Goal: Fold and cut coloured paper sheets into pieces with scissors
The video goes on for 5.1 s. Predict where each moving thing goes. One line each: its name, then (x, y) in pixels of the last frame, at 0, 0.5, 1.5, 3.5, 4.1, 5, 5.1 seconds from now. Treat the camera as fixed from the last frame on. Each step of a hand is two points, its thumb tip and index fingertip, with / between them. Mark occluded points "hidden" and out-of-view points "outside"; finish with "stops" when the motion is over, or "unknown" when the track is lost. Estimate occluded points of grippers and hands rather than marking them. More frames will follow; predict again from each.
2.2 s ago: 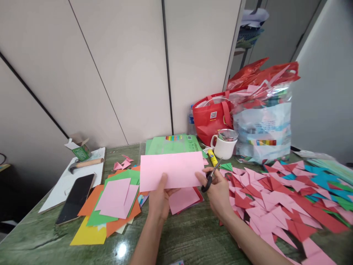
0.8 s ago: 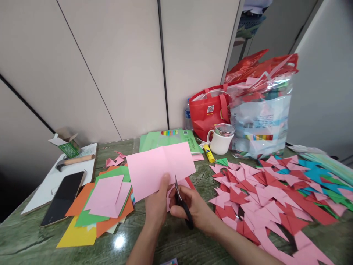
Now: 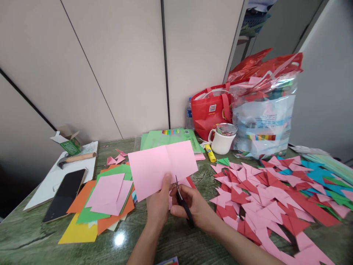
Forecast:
black-handled scissors: (183, 202) (182, 203) (182, 202) (184, 199) (185, 198) (216, 175) (213, 173)
pink paper sheet: (163, 169) (163, 169) (164, 169) (168, 170) (171, 170) (171, 176) (180, 189)
left hand: (167, 174)/(163, 172) (167, 174)/(164, 172) (168, 176)/(165, 173) (172, 178)/(168, 175) (173, 178)/(172, 176) (165, 173)/(168, 176) (170, 179)/(173, 185)
right hand: (172, 214)/(173, 199) (171, 217)/(172, 199) (170, 214)/(173, 203) (169, 204)/(174, 197) (170, 203)/(174, 191) (205, 168)/(209, 163) (201, 165)/(203, 161)

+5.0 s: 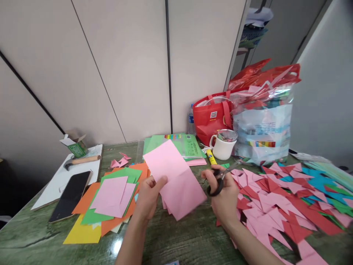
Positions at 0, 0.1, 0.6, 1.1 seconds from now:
black-handled scissors: (217, 179) (215, 177) (208, 181) (191, 194)
pink paper sheet: (174, 179) (182, 191) (184, 164) (155, 170)
left hand: (168, 176)/(172, 178) (173, 182)/(176, 188) (186, 189)/(185, 176) (161, 170)/(154, 163)
right hand: (206, 171)/(211, 168) (203, 169)/(205, 165) (200, 172)/(201, 168) (178, 201)/(179, 189)

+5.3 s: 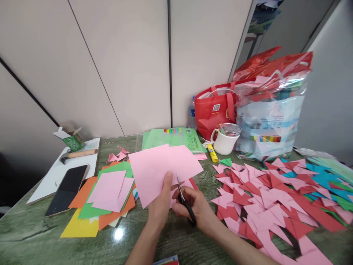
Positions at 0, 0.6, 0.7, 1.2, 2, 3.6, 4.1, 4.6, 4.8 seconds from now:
black-handled scissors: (184, 201) (185, 199) (185, 199) (186, 199) (186, 198) (189, 195) stops
pink paper sheet: (164, 172) (167, 173) (167, 172) (168, 173) (170, 172) (176, 173) stops
left hand: (168, 173)/(165, 171) (170, 174)/(166, 172) (170, 174)/(164, 171) (171, 175)/(166, 171) (171, 175)/(167, 172) (177, 178)/(174, 175) (178, 180)/(173, 173) stops
right hand: (171, 210)/(175, 202) (172, 209)/(174, 196) (172, 210)/(174, 197) (172, 207)/(175, 192) (171, 203)/(178, 194) (174, 199)/(182, 188) (175, 196)/(181, 187) (175, 197)/(181, 188) (175, 197)/(183, 189)

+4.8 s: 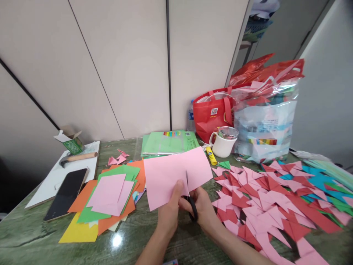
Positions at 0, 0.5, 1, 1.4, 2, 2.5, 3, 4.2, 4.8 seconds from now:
black-handled scissors: (190, 198) (190, 197) (189, 197) (187, 197) (182, 220) (189, 192) (142, 180) (184, 197) (214, 166)
pink paper sheet: (178, 176) (177, 175) (177, 175) (164, 180) (147, 168) (147, 175) (126, 177) (98, 196) (98, 196)
pink paper square: hidden hidden hidden (199, 170) (196, 187) (195, 182) (135, 171) (95, 198) (95, 198)
folded pink paper sheet: hidden hidden hidden hidden (168, 199) (168, 199) (168, 199) (172, 191) (186, 171)
left hand: (179, 182)/(171, 174) (180, 181)/(171, 174) (179, 181)/(177, 181) (176, 179)/(178, 184) (160, 172)/(160, 167) (160, 180)/(153, 171) (148, 176)/(145, 174) (150, 174)/(151, 170) (172, 175)/(164, 168)
right hand: (175, 199)/(183, 192) (175, 199)/(182, 193) (173, 198)/(182, 195) (173, 198)/(178, 202) (174, 238)/(169, 221) (202, 200)/(191, 190) (150, 179)/(140, 179) (186, 200)/(178, 199) (201, 164)/(206, 160)

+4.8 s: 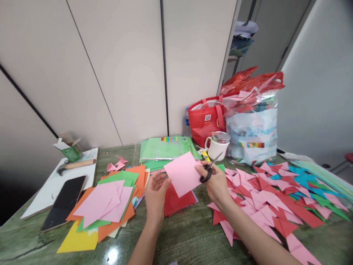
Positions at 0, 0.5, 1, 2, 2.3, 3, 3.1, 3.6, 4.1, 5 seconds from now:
black-handled scissors: (209, 169) (196, 195) (206, 172) (248, 196) (252, 187) (236, 228) (244, 224) (256, 199) (235, 188) (203, 171)
folded pink paper sheet: (184, 174) (184, 185) (179, 161) (168, 179) (168, 180) (164, 180) (164, 179) (165, 180) (164, 179) (152, 168)
pile of pink and red paper cutouts: (258, 202) (258, 202) (258, 202) (256, 206) (257, 207) (259, 206) (260, 207) (266, 211) (261, 205) (255, 198)
left hand: (170, 179)/(163, 173) (174, 182)/(171, 182) (149, 176)/(166, 165) (155, 175)/(159, 171) (156, 176)/(159, 172) (154, 177)/(157, 171) (154, 177)/(157, 171) (155, 177)/(158, 172) (154, 177)/(156, 171) (140, 175)/(142, 167)
right hand: (197, 167)/(202, 164) (184, 184)/(182, 180) (195, 171)/(198, 166) (255, 196)/(244, 184) (254, 185)/(247, 175) (245, 229)/(230, 224) (245, 222)/(234, 216) (246, 193)/(245, 185) unknown

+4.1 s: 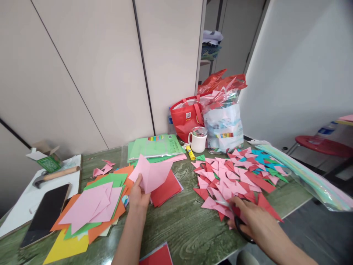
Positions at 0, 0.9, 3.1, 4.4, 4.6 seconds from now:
black-handled scissors: (209, 172) (184, 162) (166, 189) stops
folded pink paper sheet: (150, 174) (139, 167) (144, 170) (149, 170) (149, 171)
left hand: (142, 175)/(144, 170) (128, 175)/(129, 167) (150, 174)/(146, 175) stops

